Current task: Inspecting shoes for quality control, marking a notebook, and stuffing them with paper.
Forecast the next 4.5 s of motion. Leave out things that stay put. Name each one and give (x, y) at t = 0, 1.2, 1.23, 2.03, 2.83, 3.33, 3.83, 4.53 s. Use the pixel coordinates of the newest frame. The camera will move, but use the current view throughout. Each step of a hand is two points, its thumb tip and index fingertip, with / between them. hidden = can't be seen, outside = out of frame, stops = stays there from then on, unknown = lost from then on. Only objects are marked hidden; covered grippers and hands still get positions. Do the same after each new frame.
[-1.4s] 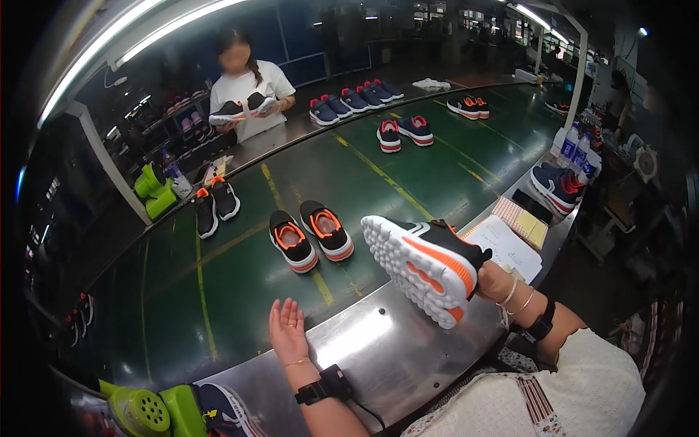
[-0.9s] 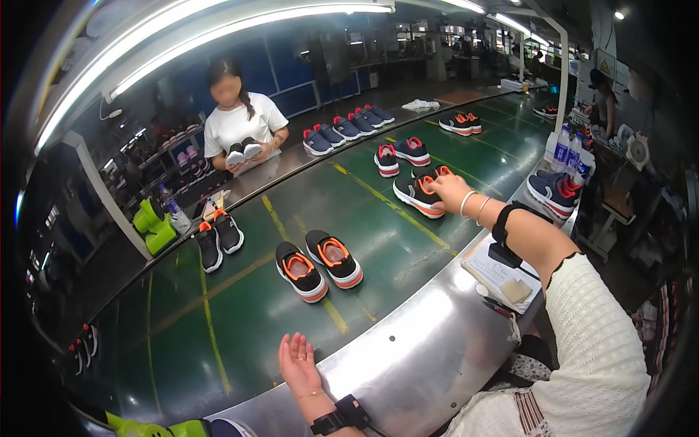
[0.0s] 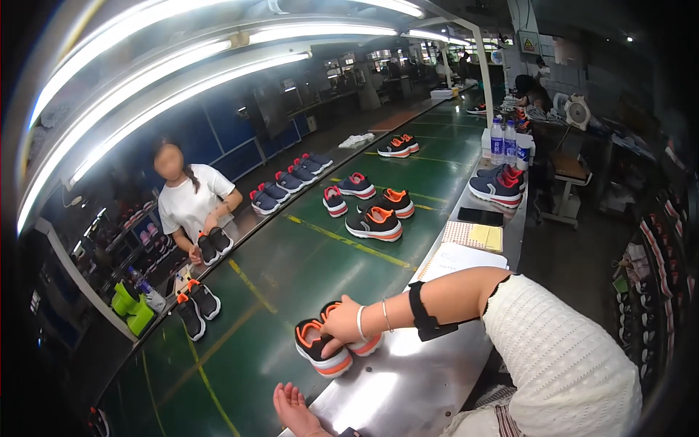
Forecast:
black and orange sneaker: (321, 349) (326, 362) (327, 361) (326, 361) (329, 364) (326, 363) (328, 366) (329, 370)
black and orange sneaker: (352, 330) (369, 318) (369, 318) (368, 330) (363, 332) stops
left hand: (279, 392)/(281, 385) (316, 382)/(326, 365) (318, 382)/(327, 364) (325, 383)/(332, 365) (318, 387)/(328, 368) (313, 387)/(329, 367) stops
right hand: (327, 357)/(332, 337) (384, 314)/(364, 318) (384, 315)/(364, 319) (389, 325)/(368, 331) (388, 315)/(365, 338) (386, 317)/(362, 340) stops

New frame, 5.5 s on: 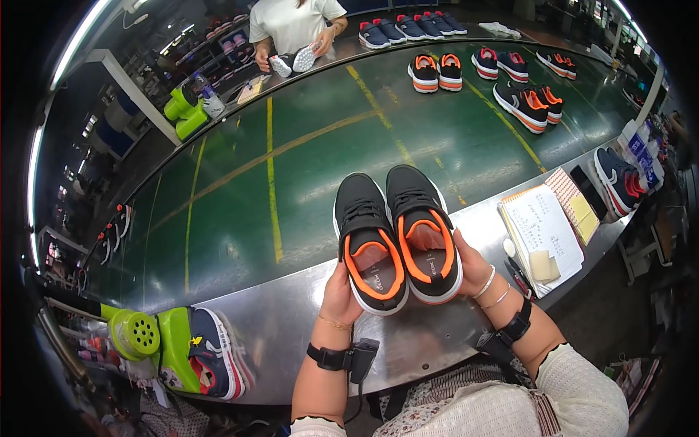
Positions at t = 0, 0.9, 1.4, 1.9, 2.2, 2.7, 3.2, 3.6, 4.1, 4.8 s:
black and orange sneaker: (369, 243) (318, 230) (329, 231) (330, 229) (331, 229) (330, 230) (327, 230) (334, 236) (359, 246) (393, 261)
black and orange sneaker: (424, 234) (448, 204) (451, 202) (451, 201) (451, 202) (451, 203) (450, 204) (444, 214) (515, 267) (515, 267)
left hand: (342, 255)/(367, 241) (324, 254)/(323, 241) (336, 256)/(326, 240) (335, 256)/(330, 241) (336, 257)/(329, 240) (335, 256)/(330, 241) (335, 257)/(328, 240) (316, 255)/(333, 234) (325, 257)/(366, 241) (377, 272)/(365, 236)
right hand: (455, 227)/(415, 230) (463, 220)/(451, 206) stops

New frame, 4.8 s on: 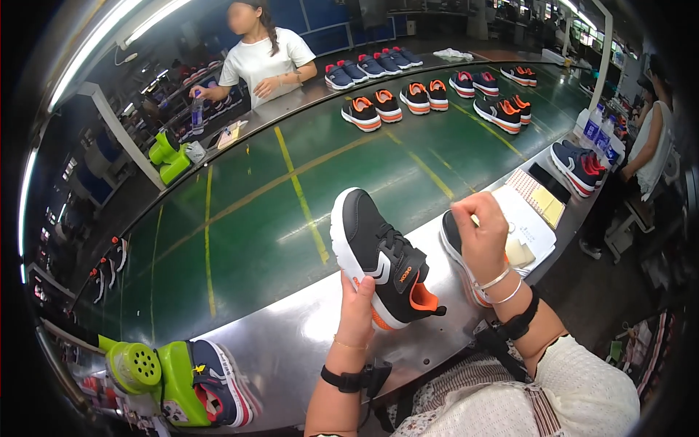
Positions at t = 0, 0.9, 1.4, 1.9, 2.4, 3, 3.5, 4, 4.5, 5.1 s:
black and orange sneaker: (382, 262) (403, 274) (386, 266) (383, 258) (323, 259) (359, 279) stops
white paper stuffing wad: hidden hidden (393, 268) (400, 264) (408, 260) (434, 245) (438, 289) (431, 295) (424, 297) (442, 315)
left hand: (370, 275)/(355, 250) (376, 270)/(409, 263) (359, 270)/(386, 254) (367, 275)/(354, 251) (295, 268)/(317, 248) (323, 287)/(312, 270) (442, 303)/(426, 270) (415, 298)/(410, 283) (405, 290)/(411, 279) (421, 302)/(419, 301)
right hand: (446, 220)/(451, 219) (424, 262)/(420, 242) (426, 287)/(429, 265) (412, 286)/(411, 263) (437, 290)/(443, 258) (462, 265)/(439, 260) (456, 305)/(442, 271) (459, 273)/(441, 274) (449, 285)/(433, 279) (449, 285)/(440, 281)

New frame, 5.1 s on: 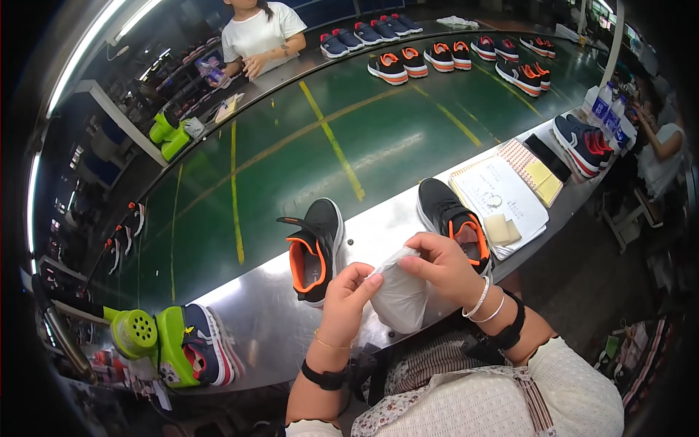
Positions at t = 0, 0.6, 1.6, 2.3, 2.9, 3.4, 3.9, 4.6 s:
black and orange sneaker: (316, 251) (316, 251) (316, 251) (328, 255) (352, 264) (356, 266) (357, 268) (362, 268)
white paper stuffing wad: (398, 292) (389, 289) (404, 245) (418, 234) (424, 234) (416, 244) (399, 269) (365, 273)
left hand: (377, 276)/(376, 274) (362, 260)/(368, 264) (279, 268)/(275, 258) (338, 304)/(327, 285) (363, 303)/(331, 280) (361, 255)/(352, 242) (345, 223)/(344, 231) (348, 228)/(345, 233)
right hand: (403, 262)/(398, 256) (412, 242)/(393, 247) (435, 255)/(401, 257) (447, 243)/(411, 247) (455, 245)/(424, 244) (452, 260)/(426, 238) (431, 286)/(428, 246) (370, 286)/(377, 257)

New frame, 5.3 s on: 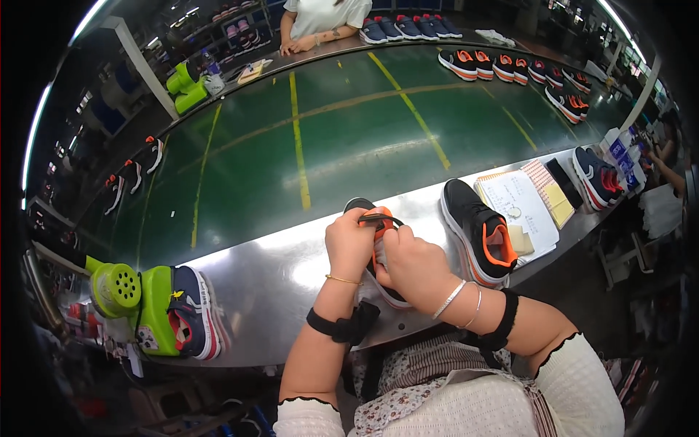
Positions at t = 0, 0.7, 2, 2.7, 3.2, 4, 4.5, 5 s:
left hand: (377, 210)/(372, 217) (377, 215)/(371, 214) (381, 264)/(355, 232) (382, 265)/(391, 249) (376, 272)/(353, 241) (372, 263)/(359, 235) (345, 268)/(344, 265) (364, 291)/(344, 268)
right hand: (381, 265)/(395, 245) (398, 274)/(385, 251) (392, 262)/(405, 236) (406, 248)/(395, 217) (392, 259)/(370, 233) (399, 314)/(400, 268) (387, 323)/(393, 306) (434, 313)/(439, 268)

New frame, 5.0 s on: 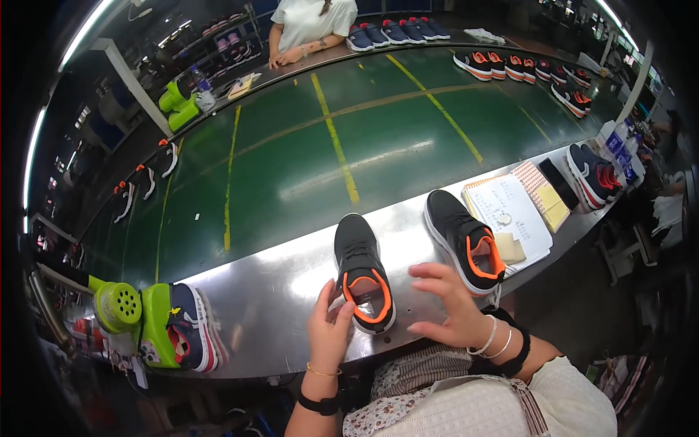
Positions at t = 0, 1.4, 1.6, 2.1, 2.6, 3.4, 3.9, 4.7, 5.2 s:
black and orange sneaker: (364, 273) (368, 269) (370, 260) (371, 259) (372, 261) (372, 266) (376, 268) (381, 268) (383, 267)
black and orange sneaker: (464, 240) (442, 252) (434, 246) (428, 247) (428, 249) (430, 254) (438, 257) (428, 253) (422, 240)
left hand: (351, 302)/(332, 280) (353, 309)/(356, 286) (377, 316)/(349, 272) (386, 312)/(348, 272) (387, 316)/(348, 276) (387, 321)/(349, 283) (387, 326)/(359, 287) (385, 307)/(361, 274) (333, 242)/(335, 233)
right hand: (416, 325)/(419, 281) (451, 289)/(441, 264) (450, 290)/(457, 242) (440, 299)/(451, 249) (439, 302)/(452, 250) (442, 307)/(454, 258) (447, 307)/(461, 263) (453, 280)/(455, 246) (419, 321)/(411, 293)

